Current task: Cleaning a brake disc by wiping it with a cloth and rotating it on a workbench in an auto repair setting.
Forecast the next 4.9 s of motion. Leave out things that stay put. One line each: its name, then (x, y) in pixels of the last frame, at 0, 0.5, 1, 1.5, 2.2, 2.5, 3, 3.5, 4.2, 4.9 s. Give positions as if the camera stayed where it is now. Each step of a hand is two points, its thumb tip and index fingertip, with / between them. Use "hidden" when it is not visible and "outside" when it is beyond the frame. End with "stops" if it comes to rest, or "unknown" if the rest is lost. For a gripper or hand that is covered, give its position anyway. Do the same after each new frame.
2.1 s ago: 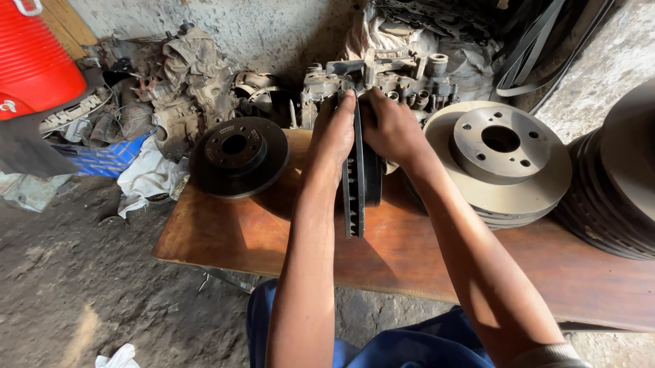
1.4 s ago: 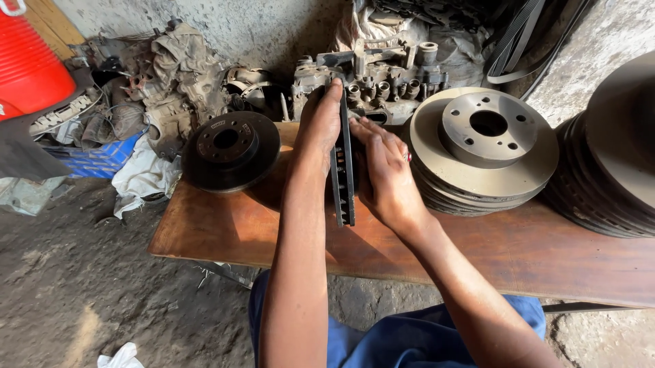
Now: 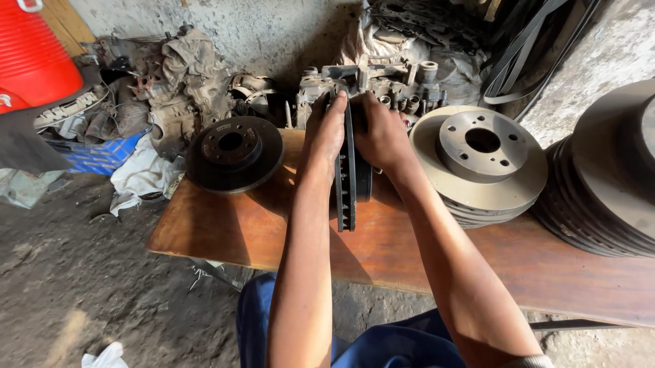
dirty beige cloth: hidden (360, 144) (358, 154) (378, 167) (373, 170) (371, 172) (373, 173) (375, 175) (375, 163) hidden
left hand: (345, 86)/(331, 90) (344, 91)/(337, 95) (344, 89)/(332, 94) (347, 85)/(332, 91) (344, 85)/(346, 104) (344, 86)/(339, 106) (350, 84)/(345, 106) (351, 96)/(335, 110) (346, 118)/(346, 134) (345, 95)/(343, 116)
right hand: (359, 128)/(356, 105) (363, 178)/(356, 148) (357, 181)/(357, 155) (354, 113)/(355, 105) (361, 157)/(357, 136) (362, 195)/(361, 176) (356, 152)/(352, 122) (354, 116)/(348, 102) (350, 103)/(348, 98) (359, 141)/(351, 108)

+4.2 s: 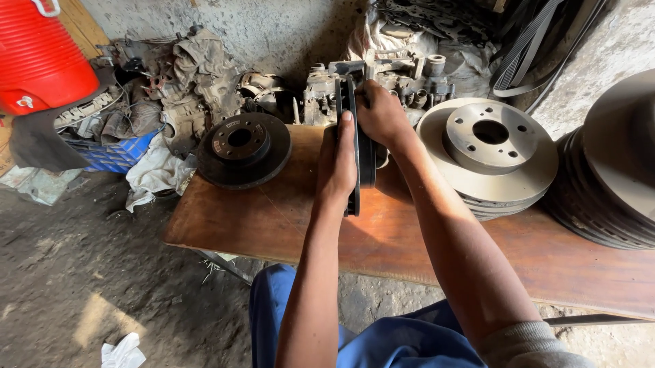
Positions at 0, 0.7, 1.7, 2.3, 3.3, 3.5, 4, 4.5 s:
dirty beige cloth: (382, 156) hidden (384, 158) (365, 125) (382, 158) (386, 143) (382, 158) (367, 143)
left hand: (351, 109)/(351, 127) (350, 88)/(349, 109) (352, 90)/(348, 106) (348, 92)/(348, 110) (347, 89)/(347, 107) (349, 91)/(348, 108) (353, 86)/(350, 105) (348, 88)/(348, 110)
right hand: (356, 97)/(354, 93) (364, 133)/(357, 101) (357, 103)/(353, 89) (371, 163)/(362, 129) (358, 103)/(358, 88) (356, 94)/(354, 89) (361, 96)/(356, 88) (368, 166)/(365, 145)

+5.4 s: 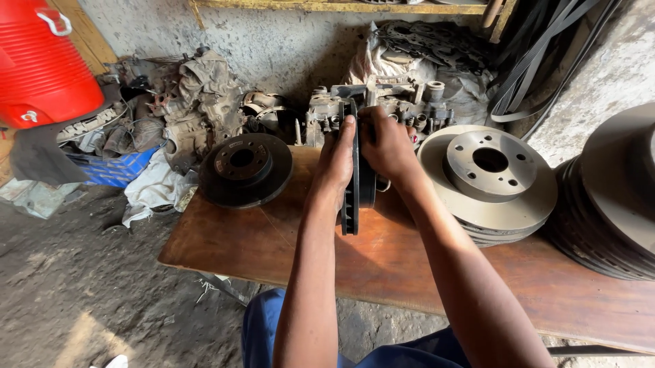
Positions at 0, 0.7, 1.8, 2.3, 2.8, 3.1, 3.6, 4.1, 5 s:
grey vented brake disc: (357, 171) (356, 169) (359, 173) (356, 169) (356, 165) (356, 161) (355, 185) (357, 174) (355, 168)
dirty beige cloth: (382, 183) hidden (382, 183) (380, 185) (378, 186) (375, 177) (381, 162) (381, 181) (370, 167)
left hand: (350, 118)/(346, 133) (356, 114)/(356, 134) (352, 118)/(352, 135) (354, 114)/(351, 131) (354, 178)/(364, 178) (352, 176)/(364, 188) (354, 123)/(342, 141) (361, 105)/(360, 126) (351, 104)/(351, 122)
right hand: (360, 126)/(359, 115) (368, 168)/(362, 144) (364, 127)/(365, 116) (369, 149)/(363, 129) (375, 200)/(392, 177) (371, 194)/(374, 181) (365, 146)/(365, 141) (360, 124)/(357, 120) (366, 185)/(363, 177)

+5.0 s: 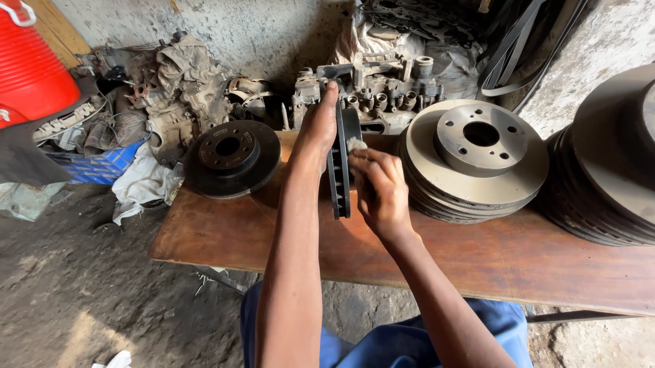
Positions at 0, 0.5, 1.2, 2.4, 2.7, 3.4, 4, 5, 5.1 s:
grey vented brake disc: (342, 151) (341, 153) (339, 154) (322, 169) (320, 188) (327, 199) (332, 201) stops
dirty beige cloth: (357, 149) (372, 146) (359, 158) (373, 234) (377, 240) (383, 243) (386, 227) (374, 181) (374, 175)
left hand: (333, 83)/(336, 103) (336, 74)/(333, 94) (338, 82)/(335, 103) (307, 131)/(304, 132) (292, 163)/(286, 168) (269, 184)/(276, 185) (290, 184)/(288, 183) (301, 187)/(296, 184) (301, 187)/(295, 185)
right hand: (354, 168)/(350, 160) (344, 99)/(341, 98) (352, 185)/(346, 177) (328, 199)/(340, 171) (327, 214)/(333, 184) (327, 226)/(331, 197) (356, 201)/(359, 172) (356, 218)/(357, 183) (351, 211)/(354, 176)

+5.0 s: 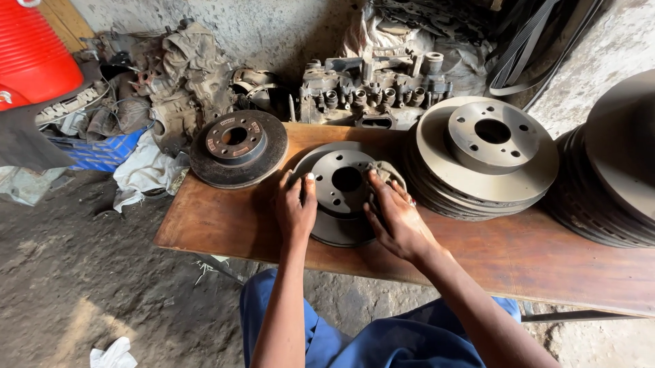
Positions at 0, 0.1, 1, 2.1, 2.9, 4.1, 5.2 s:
dirty beige cloth: (385, 174) (384, 168) (381, 180) (381, 170) (349, 186) (349, 200) (350, 167)
right hand: (366, 210)/(367, 175) (360, 203)/(365, 168) (362, 218)/(360, 188) (362, 204)/(361, 175) (365, 201)/(356, 181) (331, 225)/(325, 205) (377, 178)/(352, 164)

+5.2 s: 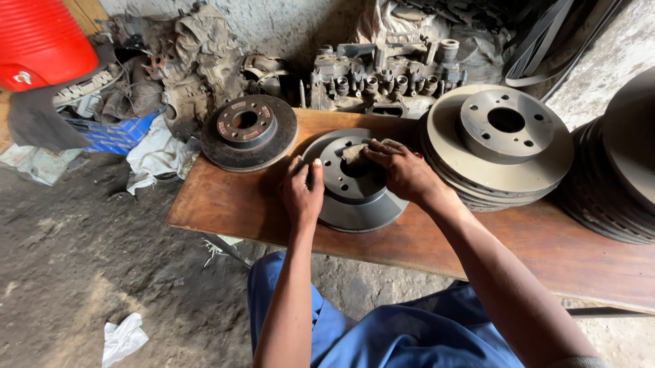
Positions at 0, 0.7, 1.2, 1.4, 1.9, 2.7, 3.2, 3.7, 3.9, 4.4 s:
dirty beige cloth: (360, 153) (368, 167) (362, 151) (363, 150) (365, 180) (362, 158) (362, 185) (345, 177) (352, 184) (320, 167)
left hand: (318, 163)/(312, 165) (317, 164)/(313, 167) (317, 164)/(313, 166) (318, 163)/(312, 165) (317, 165)/(311, 166) (318, 164)/(315, 166) (304, 156)/(310, 162) (288, 154)/(306, 160) stops
right hand: (387, 165)/(363, 151) (391, 184)/(372, 169) (385, 162)/(365, 153) (379, 165)/(365, 153) (387, 202)/(368, 181) (375, 178)/(368, 155) (353, 210)/(348, 184) (329, 200)/(326, 176) (346, 208)/(339, 185) (321, 189)/(325, 162)

